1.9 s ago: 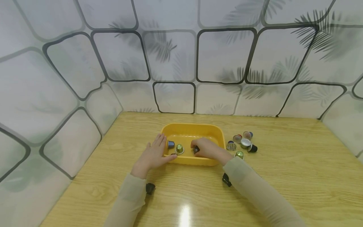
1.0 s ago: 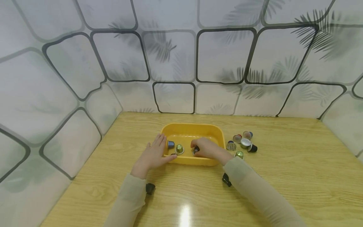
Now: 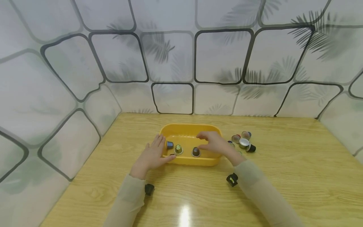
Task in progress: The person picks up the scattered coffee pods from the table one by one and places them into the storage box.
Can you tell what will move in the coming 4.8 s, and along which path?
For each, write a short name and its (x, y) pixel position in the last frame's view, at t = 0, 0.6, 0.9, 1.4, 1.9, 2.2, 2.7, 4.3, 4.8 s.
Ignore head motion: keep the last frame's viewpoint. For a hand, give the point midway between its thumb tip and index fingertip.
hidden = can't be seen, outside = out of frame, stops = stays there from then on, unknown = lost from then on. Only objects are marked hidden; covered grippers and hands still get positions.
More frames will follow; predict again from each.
right hand: (197, 142) (210, 140) (218, 140) (229, 142) (239, 144) (242, 144) (246, 139) (246, 146) (246, 147)

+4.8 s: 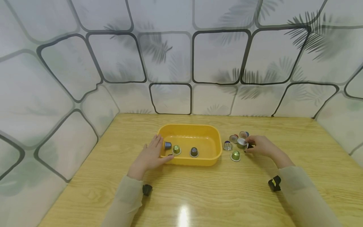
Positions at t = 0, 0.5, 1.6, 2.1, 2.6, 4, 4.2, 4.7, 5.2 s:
black coffee pod with silver lid: (249, 147) (250, 148) (250, 148) (250, 146) (250, 143) (237, 137) (234, 136) (224, 135) (217, 134)
right hand: (244, 147) (245, 148) (245, 149) (245, 147) (245, 145) (234, 137) (230, 136) (220, 135) (213, 134)

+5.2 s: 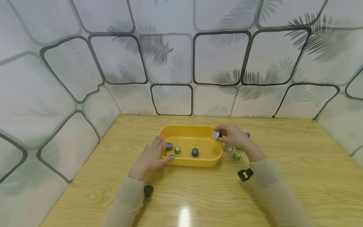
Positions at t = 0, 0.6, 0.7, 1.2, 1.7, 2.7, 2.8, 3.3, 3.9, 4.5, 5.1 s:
black coffee pod with silver lid: (218, 135) (207, 133) (206, 133) (199, 126) (186, 126) (177, 133) (176, 134) (176, 138) (177, 141) stops
right hand: (214, 135) (204, 134) (203, 133) (195, 127) (184, 128) (175, 131) (175, 132) (176, 138) (177, 141) stops

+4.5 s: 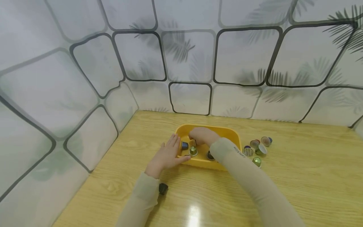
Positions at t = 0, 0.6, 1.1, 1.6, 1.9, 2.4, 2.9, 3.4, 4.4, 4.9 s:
right hand: (193, 141) (194, 141) (195, 138) (196, 133) (197, 131) (212, 131) (228, 135) (233, 138) (251, 147) (252, 152)

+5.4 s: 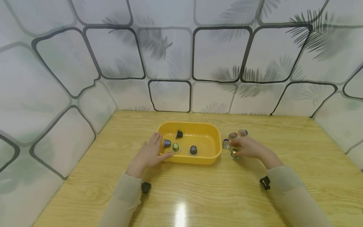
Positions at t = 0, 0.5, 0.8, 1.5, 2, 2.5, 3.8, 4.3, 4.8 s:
shiny green coffee pod: (234, 154) (234, 153) (234, 153) (234, 153) (233, 151) (236, 145) (216, 133) (204, 132) (193, 134)
right hand: (231, 150) (232, 154) (232, 154) (232, 154) (233, 151) (235, 146) (213, 135) (202, 134) (192, 136)

